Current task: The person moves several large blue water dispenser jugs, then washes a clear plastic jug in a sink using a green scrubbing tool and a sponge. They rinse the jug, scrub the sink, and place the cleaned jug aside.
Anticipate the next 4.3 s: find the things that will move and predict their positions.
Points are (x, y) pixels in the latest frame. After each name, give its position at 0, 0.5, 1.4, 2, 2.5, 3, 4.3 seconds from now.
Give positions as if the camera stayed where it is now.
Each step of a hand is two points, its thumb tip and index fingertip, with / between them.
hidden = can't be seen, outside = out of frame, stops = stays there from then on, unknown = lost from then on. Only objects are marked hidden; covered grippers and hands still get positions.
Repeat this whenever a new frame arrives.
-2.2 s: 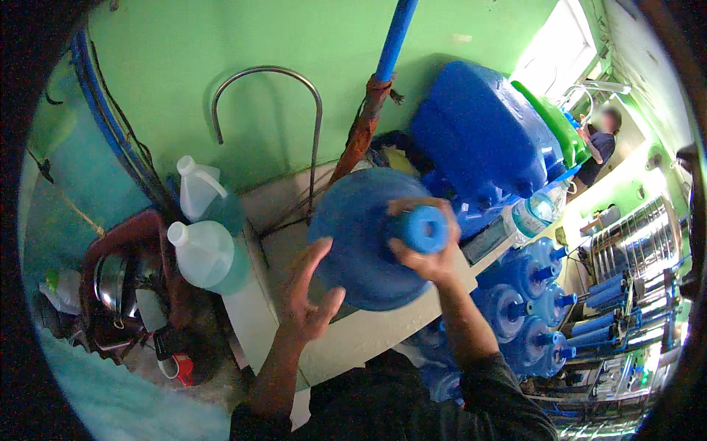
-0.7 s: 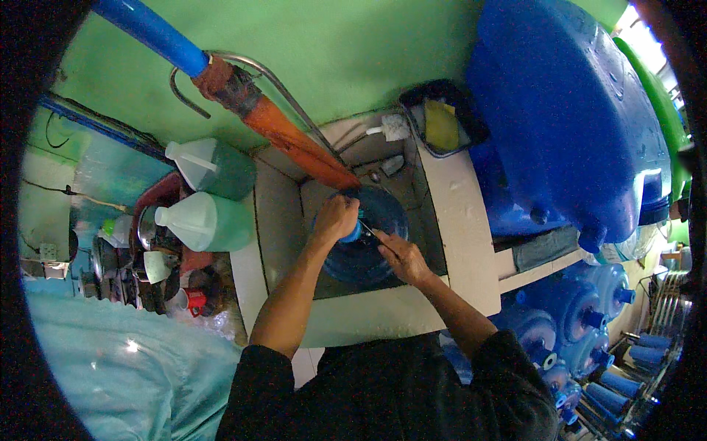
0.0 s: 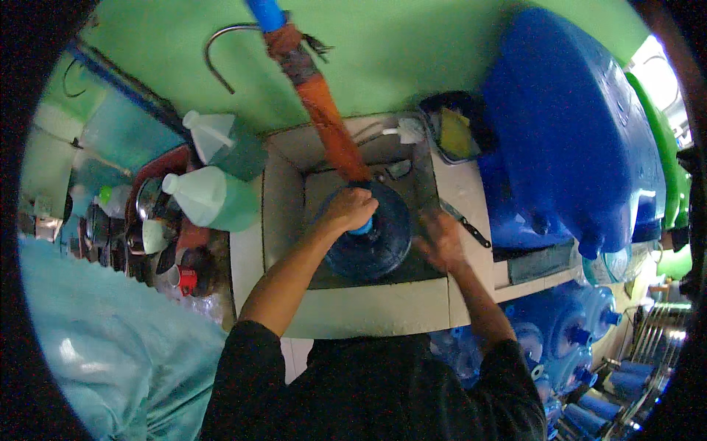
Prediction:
round blue water dispenser jug: (366, 234) (405, 237) (369, 221) (369, 230) (371, 219) stops
white gallon jug of green soap: (214, 200) (214, 200) (214, 200) (214, 200) (214, 200) (213, 195) (445, 260)
small green scrubber: hidden hidden (308, 167) (321, 189) stops
blue water jug cap: (360, 224) (406, 207) (364, 205) (362, 214) (365, 204) (347, 204) (347, 204)
left hand: (372, 201)/(364, 209) (403, 191)/(400, 195) (270, 169)/(260, 164) (376, 230)/(365, 196) (370, 221)/(346, 190) (179, 162)/(183, 154) (383, 227)/(392, 234)
right hand: (419, 239)/(424, 214) (395, 233)/(415, 212) (366, 230)/(378, 197) (362, 215)/(358, 192) (386, 191)/(402, 163) (207, 197)/(215, 189) (479, 225)/(471, 234)

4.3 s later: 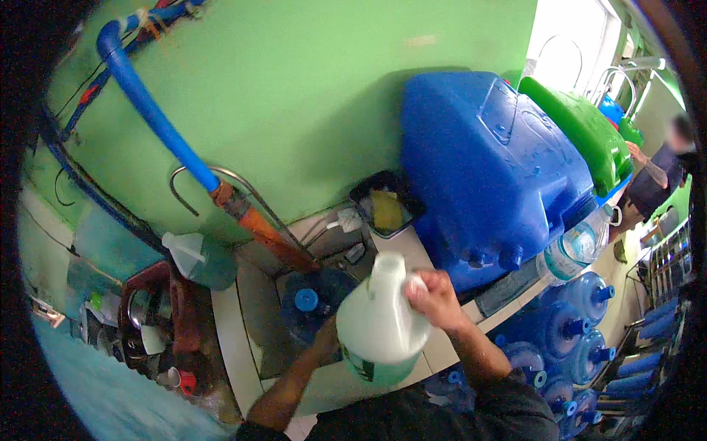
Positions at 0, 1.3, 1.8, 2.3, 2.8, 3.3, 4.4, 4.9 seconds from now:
white gallon jug of green soap: (382, 325) (345, 276) (335, 276) (248, 346) (211, 317) (196, 302) (195, 310) (189, 300)
small white screw cap: hidden (289, 290) (273, 305) (180, 308) hidden hidden hidden (159, 292)
left hand: (342, 311)/(354, 315) (273, 282)/(289, 287) (261, 295)/(278, 291) (184, 312)/(190, 291) (191, 294)/(183, 288) (180, 281)/(173, 284) (176, 298)/(170, 286) (325, 324)/(311, 298)
right hand: (402, 289)/(402, 298) (382, 231)/(363, 232) (374, 218)/(367, 235) (229, 330)/(248, 333) (203, 307)/(218, 307) (187, 305)/(200, 303) (195, 317)/(196, 302) (313, 295)/(334, 266)

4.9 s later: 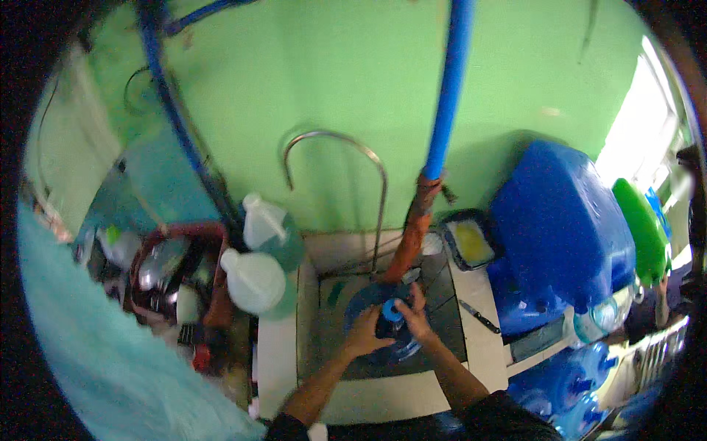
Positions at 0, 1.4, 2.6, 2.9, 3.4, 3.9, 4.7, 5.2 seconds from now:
round blue water dispenser jug: (383, 322) (386, 340) (377, 339) (378, 341) (360, 330) (342, 335) (351, 313) (363, 307)
yellow sponge: (471, 241) (396, 314) hidden hidden (409, 325) (431, 311) (467, 231) (468, 239)
blue hose with orange cloth wrap: (424, 198) (424, 198) (424, 198) (424, 198) (424, 198) (424, 198) (424, 198) (390, 198)
blue water jug cap: (393, 310) hidden (388, 326) (392, 339) (369, 306) (230, 325) (326, 294) hidden
left hand: (389, 338)/(379, 309) (405, 342)/(402, 318) (397, 338)/(391, 316) (396, 349)/(393, 322) (384, 313)/(369, 296) (240, 326)/(237, 307) (325, 292)/(325, 283) (362, 303)/(355, 288)
right hand: (391, 307)/(413, 284) (404, 329)/(397, 311) (414, 307)/(410, 305) (405, 310)/(401, 308) (395, 321)/(403, 311) (416, 304)/(413, 298) (426, 251)/(440, 220) (337, 289)/(346, 278)

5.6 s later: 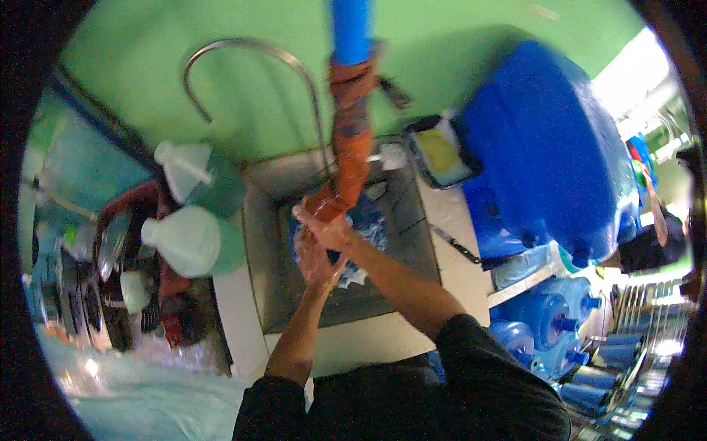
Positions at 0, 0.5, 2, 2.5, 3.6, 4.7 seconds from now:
round blue water dispenser jug: (346, 237) (343, 241) (350, 248) (348, 247) (348, 248) (341, 256)
blue hose with orange cloth wrap: (351, 108) (309, 108) (332, 105) (341, 102) (349, 93) (337, 97)
left hand: (345, 251)/(319, 228) (351, 236)/(324, 219) (363, 246)/(341, 221) (313, 232)/(304, 218) (342, 191)/(342, 196) (350, 193)/(339, 193)
right hand: (287, 222)/(297, 216) (314, 230)/(327, 218) (385, 222)/(384, 212) (305, 236)/(320, 215) (308, 242)/(311, 217) (316, 220)/(326, 204)

